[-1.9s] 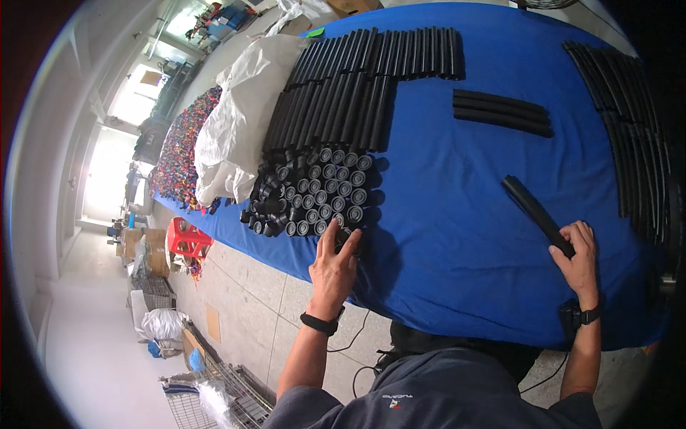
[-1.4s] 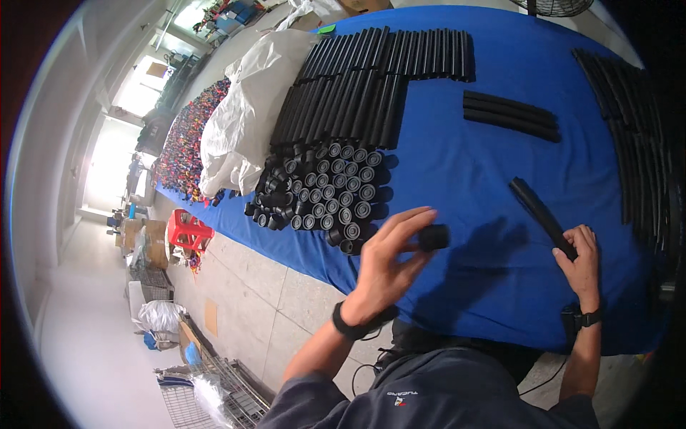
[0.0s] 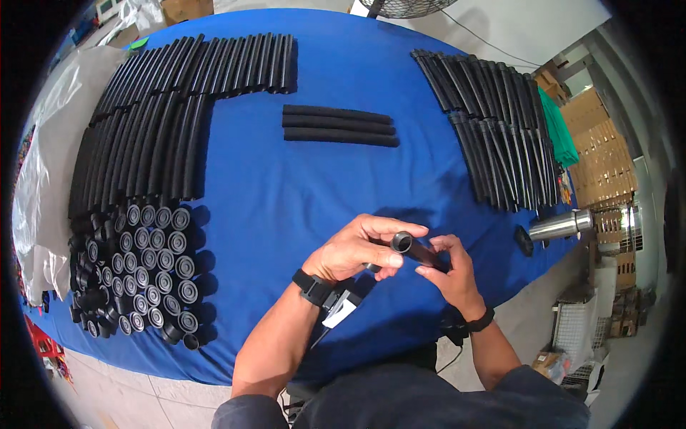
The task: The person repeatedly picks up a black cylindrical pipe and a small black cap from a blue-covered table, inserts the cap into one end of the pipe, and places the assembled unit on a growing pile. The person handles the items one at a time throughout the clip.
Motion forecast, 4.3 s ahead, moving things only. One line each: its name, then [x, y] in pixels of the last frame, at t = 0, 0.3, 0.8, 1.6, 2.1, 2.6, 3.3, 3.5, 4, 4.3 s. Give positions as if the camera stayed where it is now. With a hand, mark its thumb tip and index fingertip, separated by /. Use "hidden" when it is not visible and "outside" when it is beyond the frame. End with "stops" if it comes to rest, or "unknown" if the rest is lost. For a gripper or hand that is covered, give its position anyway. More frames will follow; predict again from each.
black cylindrical pipe: [421, 253] [422, 251] [445, 235] [422, 234] [422, 244] [425, 244] [428, 231] [429, 232] [389, 251] [371, 250]
small black cap: [374, 266] [373, 265] [375, 254] [378, 263] [378, 265] [377, 265] [375, 213] [376, 218] [332, 194] [331, 194]
left hand: [397, 262]/[420, 229] [400, 262]/[422, 228] [400, 227]/[416, 226] [411, 245]/[422, 223] [410, 245]/[426, 227] [410, 249]/[425, 231] [359, 185]/[381, 193] [360, 186]/[387, 200] [299, 165]/[341, 174] [298, 166]/[342, 179]
right hand: [420, 270]/[432, 240] [423, 267]/[433, 229] [437, 250]/[444, 229] [428, 248]/[443, 221] [429, 269]/[436, 236] [429, 268]/[434, 231] [431, 263]/[439, 252] [432, 262]/[441, 250] [407, 281]/[396, 263] [391, 280]/[377, 265]

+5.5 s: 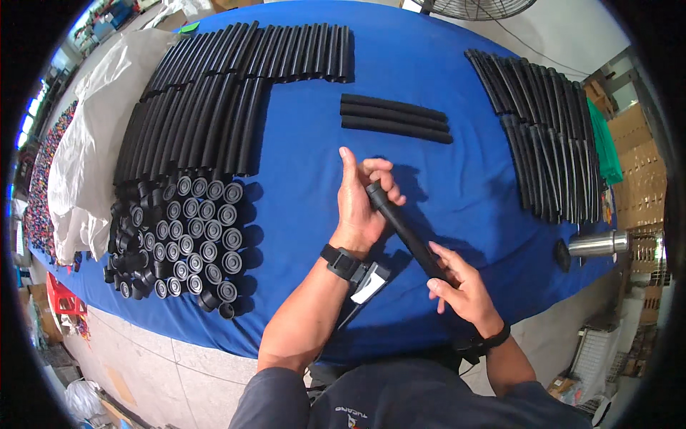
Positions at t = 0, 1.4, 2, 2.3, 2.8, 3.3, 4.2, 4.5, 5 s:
black cylindrical pipe: [413, 238] [406, 251] [421, 246] [424, 244] [428, 250] [430, 244] [435, 240] [441, 233] [442, 244]
small black cap: [376, 194] [376, 199] [383, 194] [386, 192] [386, 191] [395, 188] [400, 184] stops
left hand: [337, 150]/[385, 164] [368, 160]/[387, 176] [406, 185]/[398, 196] [409, 184]/[403, 193] [410, 182]/[406, 194] [420, 178]/[414, 193] [423, 175]/[417, 191] [429, 178]/[421, 187] [431, 181]/[423, 189]
right hand: [430, 283]/[433, 244] [419, 293]/[405, 282] [433, 285]/[432, 260] [437, 279]/[442, 255] [450, 287]/[430, 279] [446, 289]/[439, 269] [447, 279]/[441, 257] [456, 265]/[458, 239] [458, 277]/[444, 265]

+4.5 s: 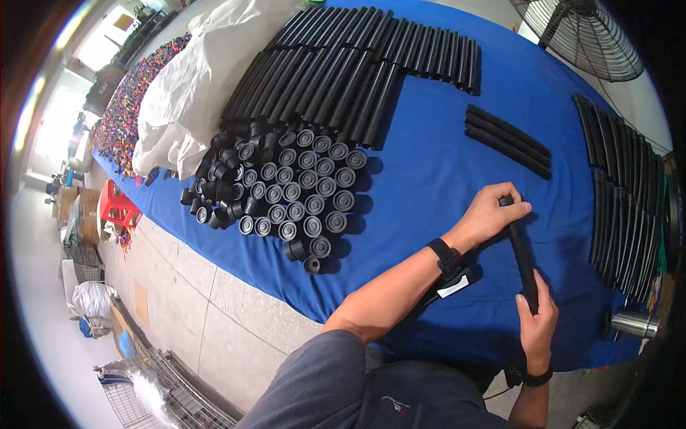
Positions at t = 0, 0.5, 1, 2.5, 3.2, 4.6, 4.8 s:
black cylindrical pipe: [523, 257] [521, 268] [521, 269] [507, 262] [507, 259] [639, 263] [645, 261]
small black cap: [506, 202] [507, 203] [506, 204] [488, 202] [486, 200] hidden hidden
left hand: [528, 204]/[519, 210] [530, 207]/[521, 213] [529, 206]/[521, 215] [506, 200]/[497, 210] [501, 205]/[496, 205] [519, 223]/[514, 213] [521, 222]/[519, 218]
right hand: [525, 292]/[535, 269] [524, 304]/[515, 289] [523, 307]/[517, 292] [511, 303]/[502, 310] [516, 294]/[509, 290] [637, 264]/[642, 264] [646, 264]/[651, 264]

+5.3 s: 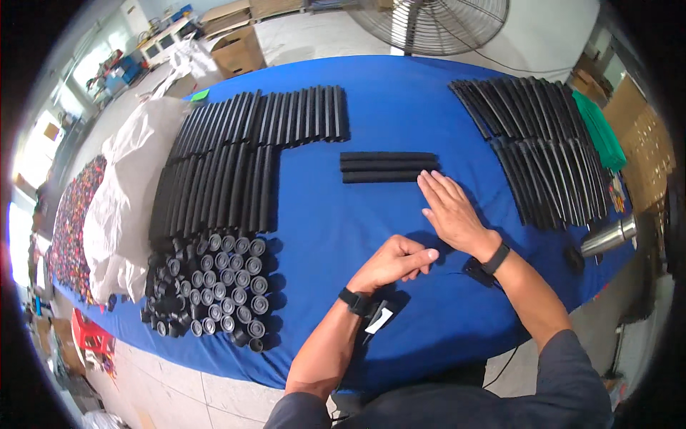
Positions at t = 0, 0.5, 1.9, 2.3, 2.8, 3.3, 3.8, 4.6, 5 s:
black cylindrical pipe: [388, 177] [389, 213] [427, 250] [427, 250] [427, 250] [427, 249] [428, 251] [436, 246] [456, 251]
small black cap: [256, 345] [256, 345] [251, 359] hidden hidden hidden hidden [381, 224] [416, 265]
left hand: [436, 252]/[424, 272] [444, 256]/[426, 274] [252, 357]/[237, 346] [226, 345]/[236, 355] [242, 340]/[233, 344] [250, 343]/[240, 339] [278, 333]/[271, 324] [349, 192]/[381, 211] [431, 249]/[447, 215]
right hand: [430, 209]/[424, 178] [421, 219]/[418, 200] [445, 274]/[454, 264] [444, 274]/[453, 264] [444, 274]/[454, 264] [444, 274]/[454, 263] [445, 275]/[455, 264] [449, 266]/[461, 257] [469, 277]/[469, 262]

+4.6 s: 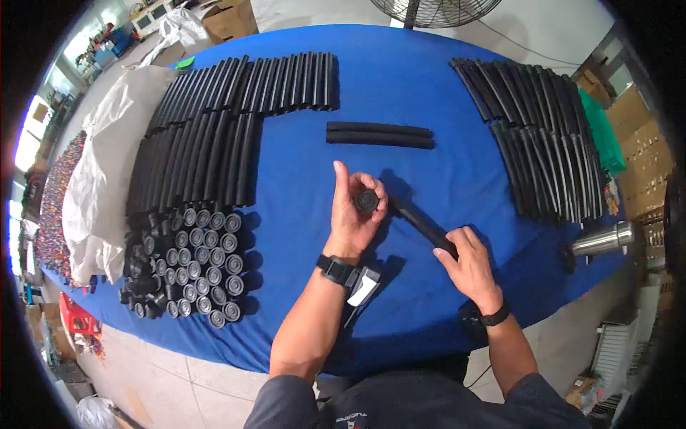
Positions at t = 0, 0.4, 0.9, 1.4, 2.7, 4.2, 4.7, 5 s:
black cylindrical pipe: [426, 227] [449, 237] [448, 254] [442, 252] [450, 238] [456, 234] stops
small black cap: [367, 201] [403, 248] [397, 259] [394, 252] [404, 251] [411, 256] stops
left hand: [334, 163]/[368, 187] [420, 232]/[440, 196] [413, 258]/[440, 228] [410, 244]/[433, 221] [423, 243]/[446, 214] [439, 246]/[449, 222] [437, 237]/[452, 215] [436, 237]/[451, 217]
right hand: [438, 250]/[450, 241] [459, 264]/[459, 248] [455, 281]/[458, 261] [449, 277]/[451, 247] [460, 254]/[465, 213] [462, 244]/[475, 224] [462, 254]/[471, 219] [462, 256]/[470, 216]

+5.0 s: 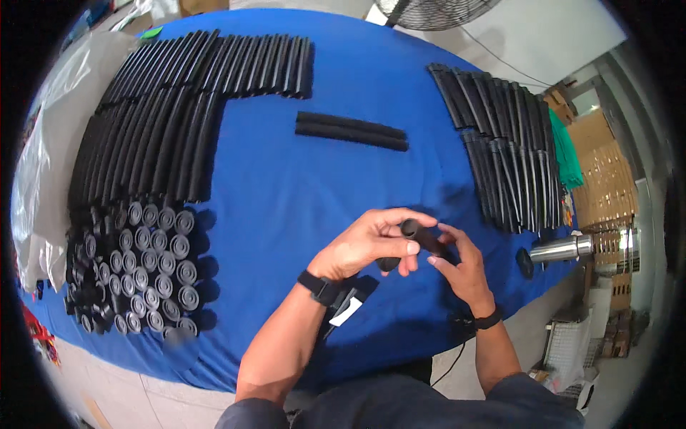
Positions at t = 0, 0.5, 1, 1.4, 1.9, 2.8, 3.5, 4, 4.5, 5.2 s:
black cylindrical pipe: [430, 241] [422, 238] [419, 240] [449, 234] [441, 242] [406, 253] [385, 257] [373, 252] [385, 249] [369, 253]
small black cap: [388, 262] [383, 258] [382, 261] [378, 202] [385, 210] [375, 215] [354, 205] [345, 205] [352, 202] [332, 205]
left hand: [417, 247]/[430, 226] [410, 244]/[420, 222] [409, 244]/[417, 223] [369, 201]/[385, 171] [366, 180]/[392, 196] [355, 181]/[392, 195] [317, 170]/[360, 190] [317, 170]/[354, 195] [310, 170]/[359, 171] [299, 171]/[338, 190]
right hand: [432, 263]/[442, 223] [425, 263]/[439, 223] [426, 258]/[437, 226] [443, 268]/[446, 256] [436, 273]/[440, 263] [419, 290]/[414, 276] [403, 290]/[391, 281] [390, 292]/[384, 265] [396, 286]/[405, 250] [385, 297]/[392, 253]

